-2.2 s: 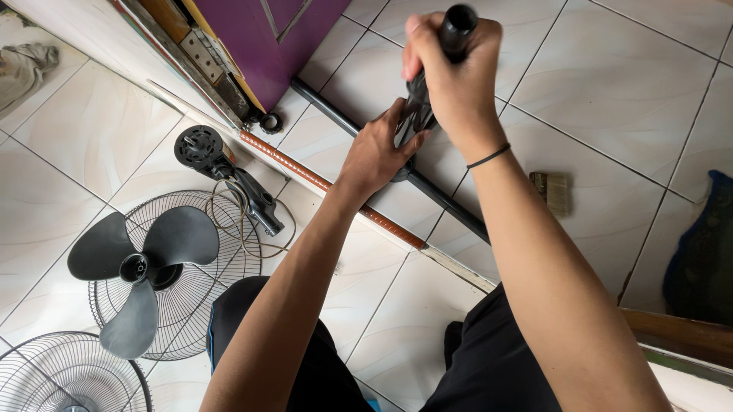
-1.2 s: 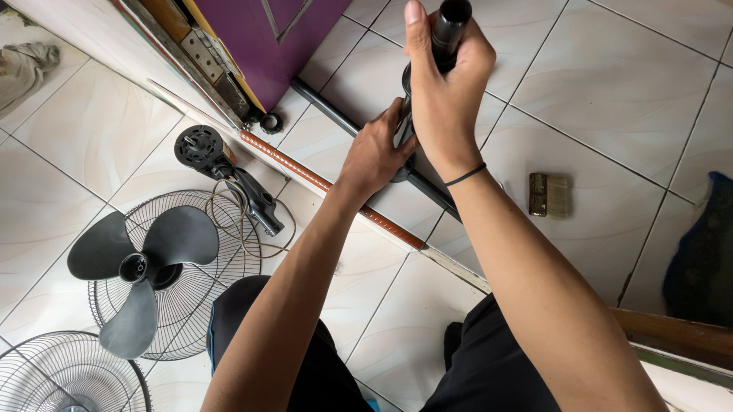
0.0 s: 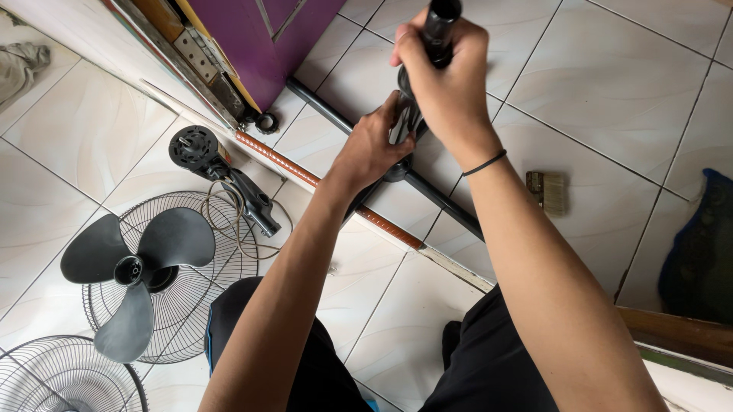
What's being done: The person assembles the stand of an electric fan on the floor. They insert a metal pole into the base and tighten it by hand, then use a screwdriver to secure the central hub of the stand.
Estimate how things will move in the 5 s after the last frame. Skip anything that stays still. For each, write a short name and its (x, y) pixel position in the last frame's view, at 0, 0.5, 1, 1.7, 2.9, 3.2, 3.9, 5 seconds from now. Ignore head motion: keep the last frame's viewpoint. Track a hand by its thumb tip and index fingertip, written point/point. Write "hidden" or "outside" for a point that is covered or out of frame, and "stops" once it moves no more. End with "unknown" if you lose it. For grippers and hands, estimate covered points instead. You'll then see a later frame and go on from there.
right hand: (399, 28)/(401, 48) (401, 38)/(397, 47) (399, 38)/(399, 52) (392, 35)/(392, 47) (376, 50)/(384, 55) (385, 47)/(391, 54) (388, 44)/(395, 47) (398, 28)/(404, 34)

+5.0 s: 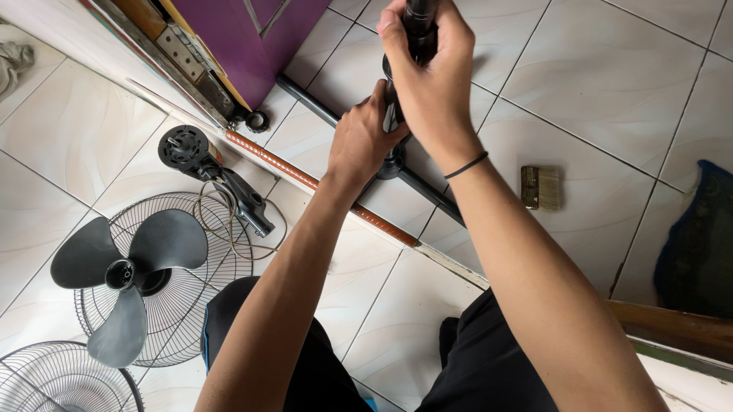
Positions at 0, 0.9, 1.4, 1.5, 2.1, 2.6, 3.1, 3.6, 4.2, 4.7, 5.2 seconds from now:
black fan stand pole: (403, 66) (395, 70) (391, 73) (389, 71) (399, 81) (389, 74) (385, 76) (363, 104) (309, 112) (241, 129) (180, 155)
left hand: (411, 126)/(385, 92) (416, 127)/(397, 105) (414, 132)/(397, 105) (413, 133)/(398, 107) (417, 132)/(400, 114) (416, 132)/(399, 110) (412, 132)/(396, 106) (413, 132)/(393, 111) (408, 124)/(382, 98) (390, 114)/(364, 66) (385, 126)/(320, 69)
right hand: (386, 18)/(392, 25) outside/(405, 28) (406, 0)/(404, 36) outside/(411, 39) (382, 10)/(394, 60) (396, 8)/(399, 47) (409, 3)/(410, 37) (397, 6)/(404, 45) (365, 32)/(386, 18) (385, 145)/(402, 79) (374, 164)/(390, 94)

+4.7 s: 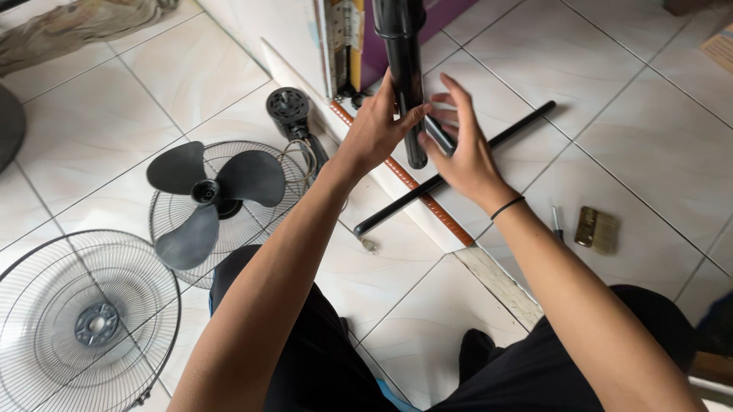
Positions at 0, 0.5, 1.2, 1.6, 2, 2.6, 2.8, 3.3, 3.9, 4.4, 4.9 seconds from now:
black fan stand pole: (404, 63) (395, 79) (404, 107) (404, 115) (400, 126) (379, 134) (300, 188) stops
black cross-shaped fan base: (464, 160) (464, 160) (464, 160) (464, 160) (464, 160) (464, 160) (464, 160) (464, 160) (464, 160) (464, 160) (412, 118)
black-handled screwdriver: (558, 225) (558, 225) (558, 225) (558, 225) (558, 225) (558, 225) (558, 225) (558, 225) (558, 225) (558, 225) (544, 217)
left hand: (430, 108)/(409, 62) (420, 122)/(368, 61) (423, 149)/(384, 92) (421, 154)/(385, 100) (421, 153)/(378, 106) (391, 166)/(362, 130) (389, 165)/(359, 132) (375, 159)/(346, 128) (385, 163)/(371, 141) (402, 176)/(390, 159) (420, 189)/(396, 132)
right hand: (421, 138)/(446, 76) (404, 158)/(429, 91) (417, 166)/(422, 114) (417, 169)/(423, 120) (419, 172)/(418, 131) (414, 349)/(419, 348) (416, 363)/(409, 368) (415, 398)/(424, 403) (421, 207)/(420, 210) (444, 171)/(449, 162) (472, 168)/(478, 164)

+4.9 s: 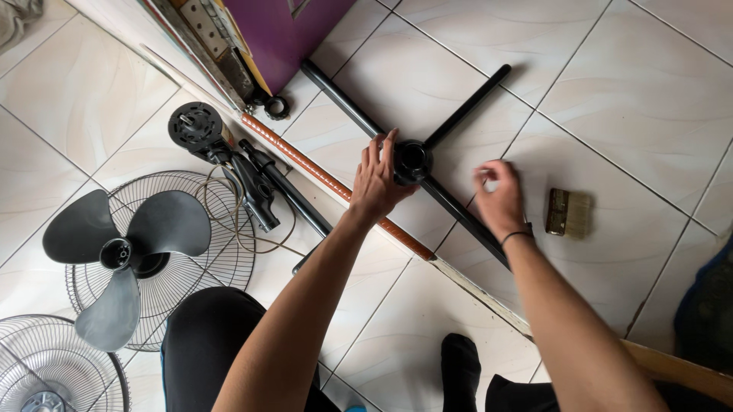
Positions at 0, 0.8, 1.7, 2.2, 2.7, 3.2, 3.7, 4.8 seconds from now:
black cross-shaped fan base: (409, 161) (410, 167) (384, 175) (333, 162) (329, 144) (326, 142) (337, 140) (342, 148)
black-handled screwdriver: (595, 289) (539, 228) hidden hidden hidden hidden hidden hidden
left hand: (416, 194)/(393, 132) (406, 195)/(395, 138) (386, 189)/(385, 116) (345, 168)/(340, 88) (347, 170)/(345, 91) (346, 168)/(343, 87) (355, 158)/(340, 80) (358, 157)/(342, 84)
right hand: (473, 173)/(480, 169) (518, 211)/(530, 206) (477, 124)/(490, 126) (426, 139)/(438, 134) (390, 143)/(400, 145) (387, 142)/(394, 146) (383, 140)/(391, 139) (393, 113)/(391, 123)

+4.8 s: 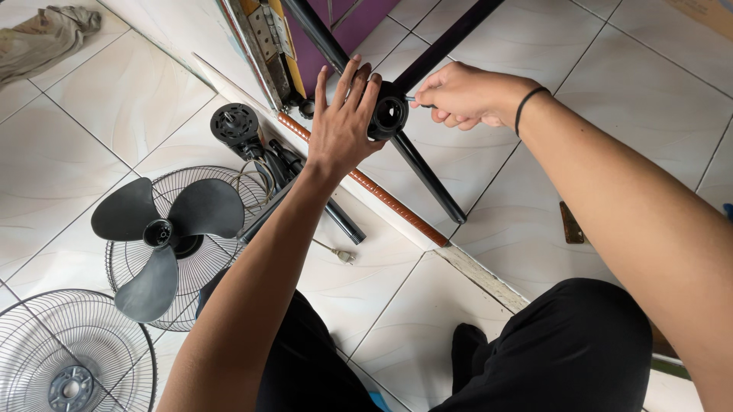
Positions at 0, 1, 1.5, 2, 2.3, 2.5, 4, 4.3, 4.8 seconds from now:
black-handled screwdriver: (433, 105) (429, 106) (425, 105) (426, 98) (432, 95) (432, 97) (441, 87) (441, 90) (439, 97)
left hand: (382, 145)/(374, 76) (380, 146)/(375, 79) (379, 149)/(366, 76) (376, 145)/(367, 72) (376, 139)/(366, 68) (376, 143)/(363, 67) (384, 146)/(369, 62) (382, 146)/(368, 64) (381, 144)/(364, 67)
right hand: (420, 98)/(416, 110) (413, 104)/(415, 126) (410, 97)/(410, 123) (421, 109)/(421, 88) (428, 85)/(431, 84) (434, 83)/(432, 93) (444, 82)/(443, 70) (441, 88)/(441, 82) (443, 82)/(440, 93)

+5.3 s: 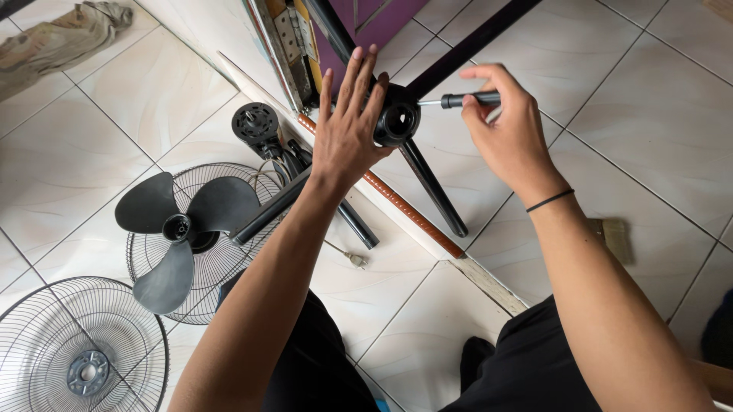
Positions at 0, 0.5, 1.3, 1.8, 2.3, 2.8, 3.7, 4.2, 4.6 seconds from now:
right hand: (467, 94)/(463, 84) (469, 94)/(464, 100) (463, 95)/(462, 90) (469, 91)/(462, 101) (469, 94)/(465, 96) (459, 98)/(458, 95) (461, 101)/(459, 95) (464, 98)/(460, 101) (460, 102)/(458, 91)

